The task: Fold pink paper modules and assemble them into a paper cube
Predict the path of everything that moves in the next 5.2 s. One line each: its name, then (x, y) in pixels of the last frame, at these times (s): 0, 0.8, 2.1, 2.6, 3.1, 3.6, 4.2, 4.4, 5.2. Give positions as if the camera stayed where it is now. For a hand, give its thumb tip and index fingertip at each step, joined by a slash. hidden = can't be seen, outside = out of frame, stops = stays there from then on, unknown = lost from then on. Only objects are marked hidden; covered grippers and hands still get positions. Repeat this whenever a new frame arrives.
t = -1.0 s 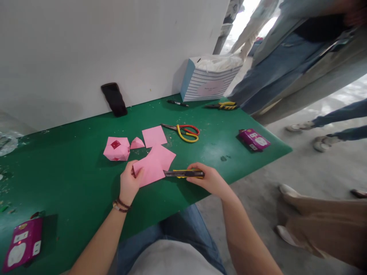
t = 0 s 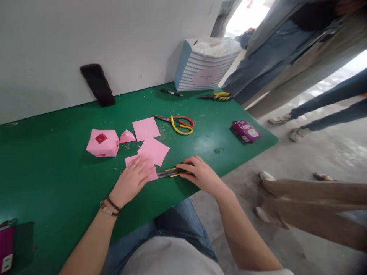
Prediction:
yellow utility knife: (175, 172) (175, 178) (173, 182) (171, 182) (169, 182) (168, 185) (162, 187) (162, 188) (167, 188)
left hand: (149, 177)/(156, 169) (149, 176)/(156, 168) (149, 176)/(156, 166) (148, 175)/(156, 166) (143, 179)/(151, 174) (142, 177)/(151, 175) stops
right hand: (182, 174)/(176, 168) (183, 180)/(177, 174) (181, 185)/(177, 178) (178, 185)/(174, 178) (177, 185)/(173, 178) (176, 187)/(172, 180) (171, 189)/(167, 182) (170, 190)/(165, 184) (174, 188)/(170, 181)

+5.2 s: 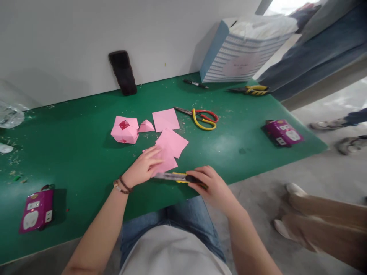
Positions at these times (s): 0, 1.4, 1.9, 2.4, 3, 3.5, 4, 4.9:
yellow utility knife: (182, 178) (194, 153) stops
pink paper sheet: (161, 161) (160, 149) (161, 151) (164, 154) (162, 154) stops
pink origami cube: (125, 130) (125, 130) (125, 130) (125, 130) (125, 130) (123, 129) (118, 130) (123, 122)
left hand: (157, 163)/(167, 162) (148, 148)/(148, 152) (147, 150)/(148, 155) (150, 151)/(151, 155) (134, 143)/(106, 135) (133, 136)/(104, 126) (117, 140)/(99, 126) (145, 149)/(144, 144)
right hand: (190, 179)/(186, 172) (168, 135)/(173, 140) (172, 131)/(171, 135) (173, 132)/(175, 139) (170, 139)/(172, 141) (170, 139)/(172, 141) (171, 138)/(173, 141) (169, 139)/(169, 142)

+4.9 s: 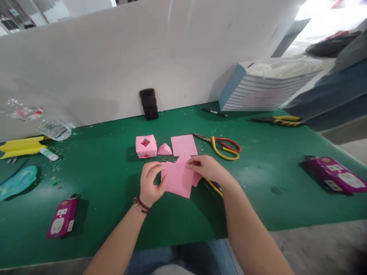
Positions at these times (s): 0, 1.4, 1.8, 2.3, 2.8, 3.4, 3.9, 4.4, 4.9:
yellow utility knife: (214, 186) (214, 186) (214, 186) (214, 186) (214, 186) (216, 180) (221, 175) (223, 181) (223, 181)
pink paper sheet: (178, 180) (173, 182) (173, 182) (173, 182) (177, 178) (164, 171) (159, 175) (156, 173) (156, 168)
pink paper squares: (196, 177) (196, 177) (196, 177) (196, 177) (196, 177) (196, 177) (196, 177) (191, 170) (190, 168)
left hand: (163, 173)/(163, 169) (142, 153)/(143, 145) (143, 154)/(145, 146) (142, 154)/(140, 143) (164, 169)/(162, 160) (154, 166)/(150, 155) (149, 168)/(149, 162) (144, 163)/(143, 159) (175, 175)/(175, 172)
right hand: (187, 165)/(187, 168) (154, 149)/(150, 148) (150, 149)/(148, 147) (165, 144)/(163, 140) (194, 166)/(195, 167) (199, 165)/(202, 161) (207, 162)/(210, 154) (193, 171)/(195, 165) (190, 172)/(190, 170)

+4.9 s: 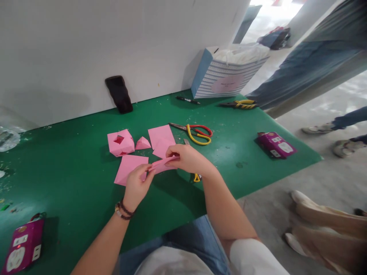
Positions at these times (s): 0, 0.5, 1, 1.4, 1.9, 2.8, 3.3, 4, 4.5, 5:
pink paper sheet: (127, 170) (127, 170) (127, 170) (127, 170) (127, 170) (127, 170) (133, 172) (150, 174) (146, 170) (146, 168)
pink paper squares: (163, 163) (163, 165) (161, 161) (158, 162) (161, 161) (162, 161) (167, 153) (176, 161) (163, 162) (166, 141)
left hand: (155, 170)/(155, 166) (149, 168)/(150, 167) (148, 165)/(148, 161) (149, 164)/(146, 160) (151, 167)/(145, 151) (156, 170)/(145, 150) (123, 165)/(118, 166) (142, 171)/(142, 165) (141, 167)/(142, 159) (138, 168)/(139, 160)
right hand: (169, 164)/(169, 162) (178, 152)/(178, 145) (170, 152)/(173, 153) (170, 159)/(168, 159) (170, 161)/(166, 161) (170, 158)/(167, 161) (176, 148)/(184, 153) (181, 154)/(182, 156) (170, 154)/(168, 155) (172, 137)/(170, 138)

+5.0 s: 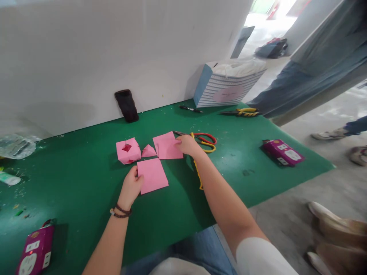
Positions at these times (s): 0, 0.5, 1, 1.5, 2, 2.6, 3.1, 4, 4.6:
pink paper sheet: (153, 175) (146, 172) (147, 172) (159, 167) (160, 166) (162, 170) (165, 169) (161, 165) (162, 169)
pink paper squares: (171, 149) (165, 173) (164, 171) (161, 168) (160, 169) (161, 172) (162, 171) (160, 166) (161, 169)
pink paper square: (162, 140) (154, 162) (157, 160) hidden hidden hidden hidden hidden hidden
left hand: (144, 175)/(145, 167) (147, 170)/(147, 162) (145, 168)/(147, 164) (151, 169)/(151, 166) (151, 172)/(149, 163) (151, 170)/(153, 167) (154, 170)/(155, 168) (152, 168)/(152, 165) (154, 170)/(153, 164)
right hand: (177, 145)/(175, 145) (171, 168)/(175, 170) (171, 167)/(169, 165) (170, 166)/(164, 153) (169, 172)/(165, 159) (173, 170)/(167, 156) (175, 175)/(167, 156) (171, 167)/(168, 167) (174, 171)/(171, 167)

